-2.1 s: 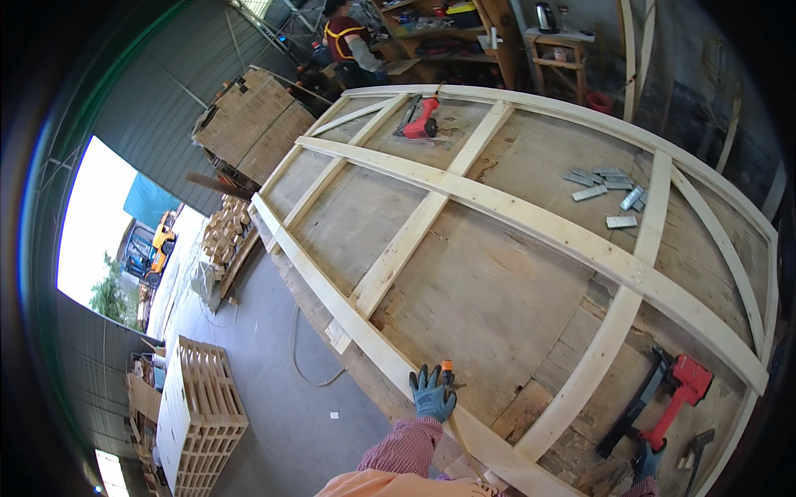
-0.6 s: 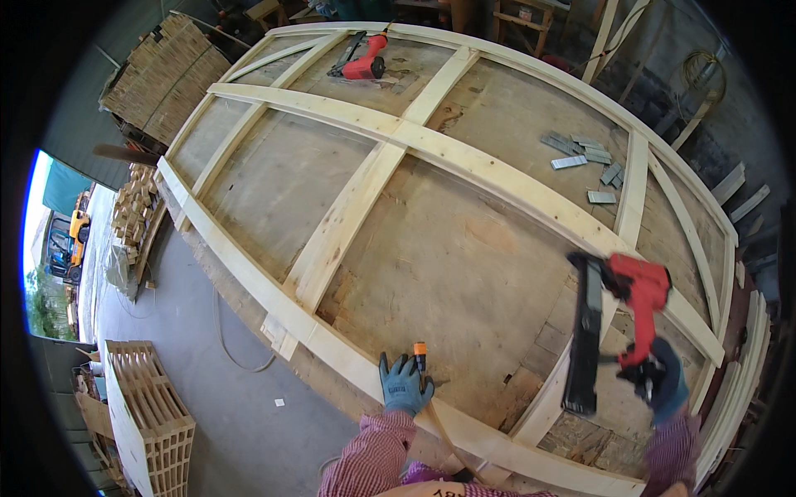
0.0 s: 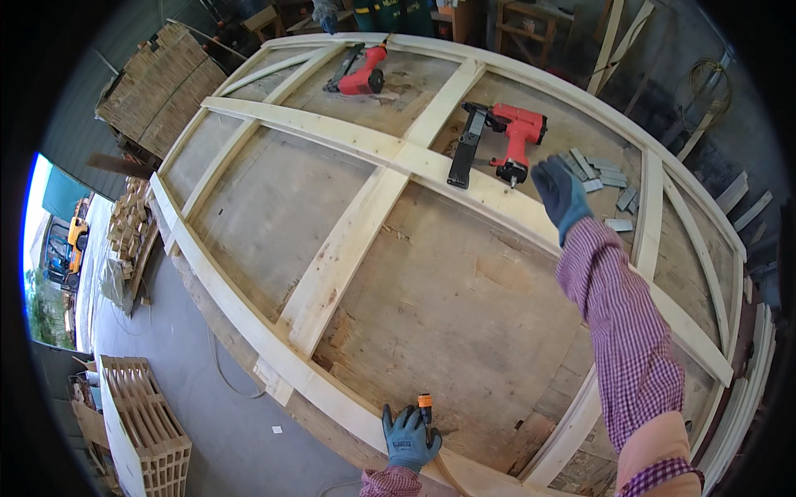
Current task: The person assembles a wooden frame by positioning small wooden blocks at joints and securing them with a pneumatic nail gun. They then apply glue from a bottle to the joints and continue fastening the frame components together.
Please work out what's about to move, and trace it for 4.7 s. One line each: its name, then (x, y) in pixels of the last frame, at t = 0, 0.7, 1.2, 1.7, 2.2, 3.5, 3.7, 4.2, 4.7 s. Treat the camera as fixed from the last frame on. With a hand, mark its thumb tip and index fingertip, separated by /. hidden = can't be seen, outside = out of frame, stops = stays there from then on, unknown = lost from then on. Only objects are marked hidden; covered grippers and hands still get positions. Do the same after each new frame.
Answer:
red pneumatic nail gun: hidden hidden hidden hidden (407, 200) (479, 378) (483, 378) (481, 394) hidden
air hose with orange coupler: (425, 406) (433, 400) (372, 446) (347, 375) (360, 361) (329, 390) stops
left hand: (435, 432)/(427, 419) (438, 421)/(432, 408) (387, 464)/(396, 451) (351, 396)/(353, 377) (358, 386)/(358, 369) (337, 420)/(323, 399) (342, 445)/(319, 423) outside/(283, 495) (218, 469)/(222, 466)
right hand: (553, 163)/(550, 159) (565, 467)/(558, 460) (600, 451)/(592, 441) (543, 313)/(552, 284) (500, 225)/(490, 211) (477, 389)/(511, 383) (473, 392)/(508, 386) (495, 428)/(508, 415) (207, 382)/(208, 373)

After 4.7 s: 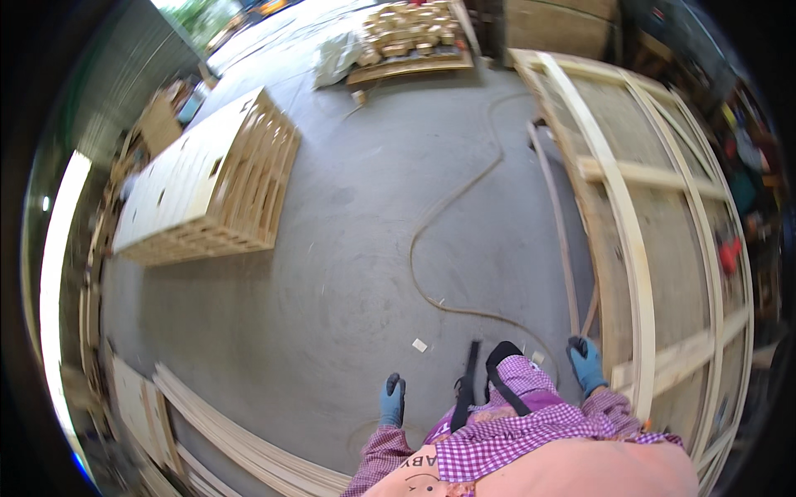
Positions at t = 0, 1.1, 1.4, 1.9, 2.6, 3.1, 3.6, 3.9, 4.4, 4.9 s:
left hand: (405, 380)/(401, 374) (392, 85)/(391, 90) (424, 52)/(425, 56) (502, 29)/(501, 32) (584, 24)/(583, 28) (626, 36)/(625, 39) (658, 55)/(657, 57) (671, 63)/(670, 65) (673, 64)/(672, 66) (678, 64)/(679, 68)
right hand: (573, 347)/(575, 338) (528, 88)/(531, 92) (539, 68)/(543, 72) (554, 62)/(553, 67) (627, 63)/(634, 69) (689, 67)/(696, 74) unknown

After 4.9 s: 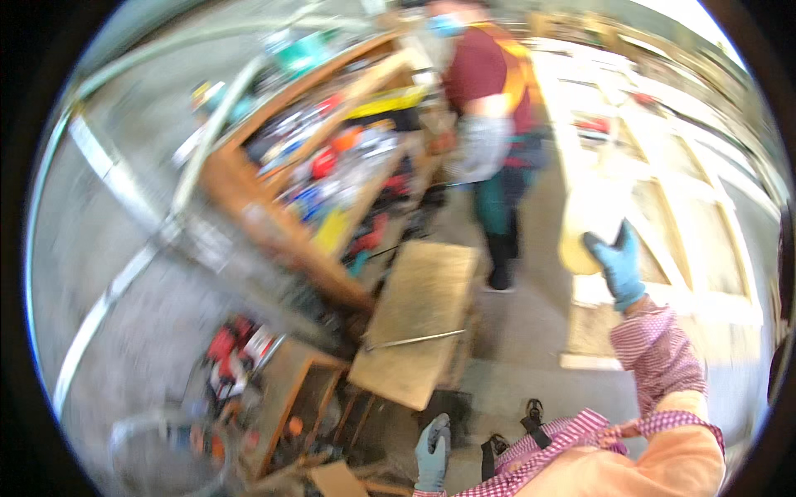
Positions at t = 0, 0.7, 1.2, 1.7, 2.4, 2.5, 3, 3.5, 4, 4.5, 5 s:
translucent squeeze bottle with bent spout: (591, 224) hidden hidden hidden hidden hidden (776, 192) (746, 143) (719, 112) (688, 84) (669, 65)
left hand: (446, 433)/(444, 421) (736, 379)/(744, 356) (770, 351)/(775, 326) unknown
right hand: (585, 235)/(595, 203) (762, 350)/(767, 346) unknown

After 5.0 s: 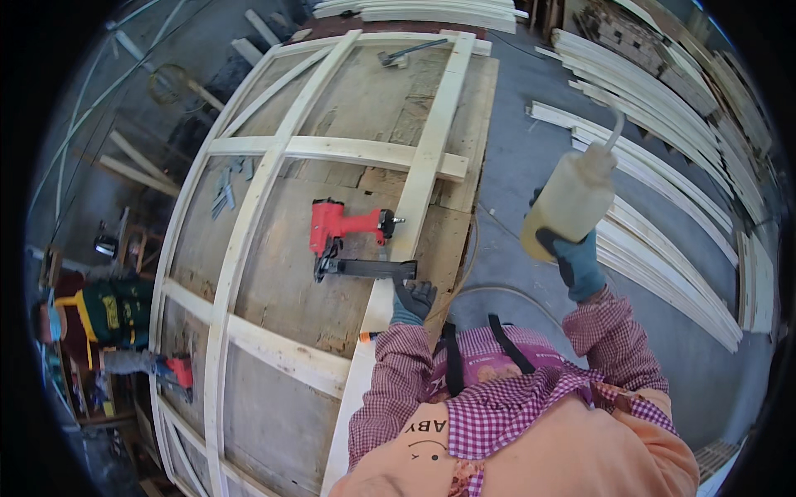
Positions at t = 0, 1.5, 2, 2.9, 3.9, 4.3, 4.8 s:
red pneumatic nail gun: (348, 234) (285, 247) (289, 247) (291, 245) (293, 244) (294, 244) (297, 253)
translucent squeeze bottle with bent spout: (571, 203) (349, 187) (344, 181) (341, 174) (338, 167) (333, 169) (329, 182)
left hand: (395, 271)/(411, 287) (282, 271)/(290, 264) (284, 271)/(297, 257) (286, 271)/(295, 260) (284, 271)/(293, 260) (284, 272)/(292, 264) (327, 247)/(337, 231)
right hand: (543, 242)/(550, 201) (355, 203)/(353, 162) (354, 196)/(345, 155) (347, 185)/(339, 153) (345, 177)/(339, 147) (339, 179)/(336, 149) (326, 194)/(330, 157)

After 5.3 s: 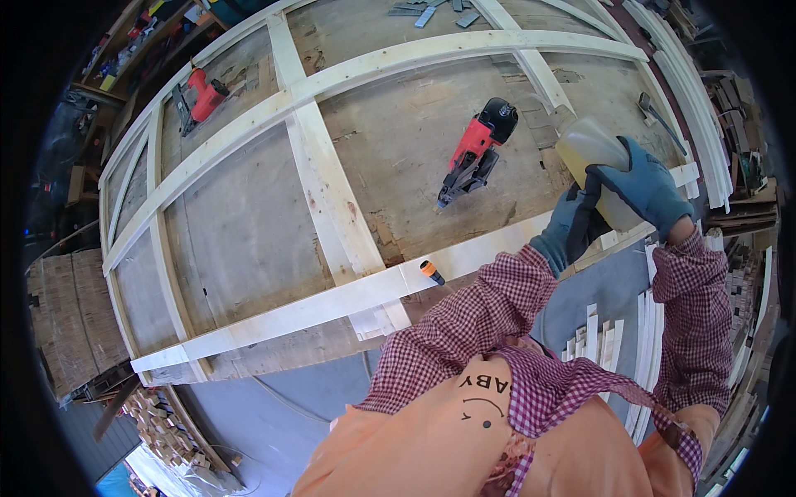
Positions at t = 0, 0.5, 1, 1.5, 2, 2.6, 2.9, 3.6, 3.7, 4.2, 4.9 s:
translucent squeeze bottle with bent spout: (597, 164) (593, 161) (593, 164) (593, 163) (586, 162) (576, 180) (571, 181) (572, 183) (574, 181) (578, 177) (583, 175)
left hand: (590, 173)/(604, 178) (587, 169)/(598, 170) (587, 170)/(595, 168) (585, 168)/(593, 167) (579, 169)/(587, 169) (565, 179)/(570, 179) (559, 181)/(563, 176) (566, 191)/(567, 180) (568, 190)/(568, 181) (574, 187)/(577, 180) (578, 185)/(583, 179)
right hand: (595, 168)/(615, 145) (592, 165)/(613, 141) (593, 166)/(616, 140) (592, 164)/(619, 131) (585, 166)/(610, 140) (572, 180)/(579, 166) (568, 183)/(574, 170) (568, 182)/(581, 156) (569, 180)/(584, 149) (575, 173)/(590, 143) (580, 170)/(596, 138)

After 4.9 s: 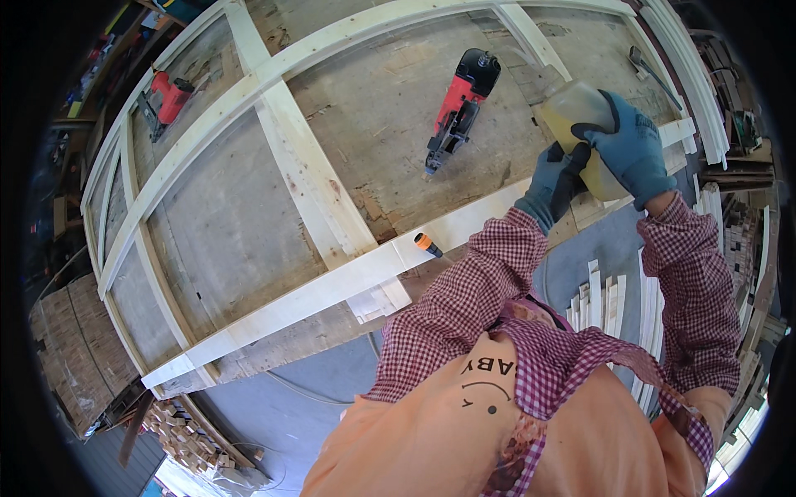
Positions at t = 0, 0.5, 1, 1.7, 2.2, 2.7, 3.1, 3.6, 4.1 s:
translucent squeeze bottle with bent spout: (585, 132) (586, 128) (593, 121) (607, 122) (605, 120) (603, 120) (605, 125) stops
left hand: (580, 143)/(583, 136) (582, 141)/(585, 134) (491, 163)/(449, 135) (474, 137)/(453, 105) (474, 138)/(456, 105) (506, 170)/(457, 148) (568, 114)/(587, 119) (581, 113)/(588, 112) (583, 113)/(586, 113)
right hand: (581, 127)/(596, 92) (579, 129)/(594, 95) (587, 121)/(604, 84) (603, 120)/(621, 77) (599, 118)/(617, 77) (597, 119)/(617, 77) (595, 122)/(620, 79) (600, 120)/(619, 81) (604, 122)/(623, 86)

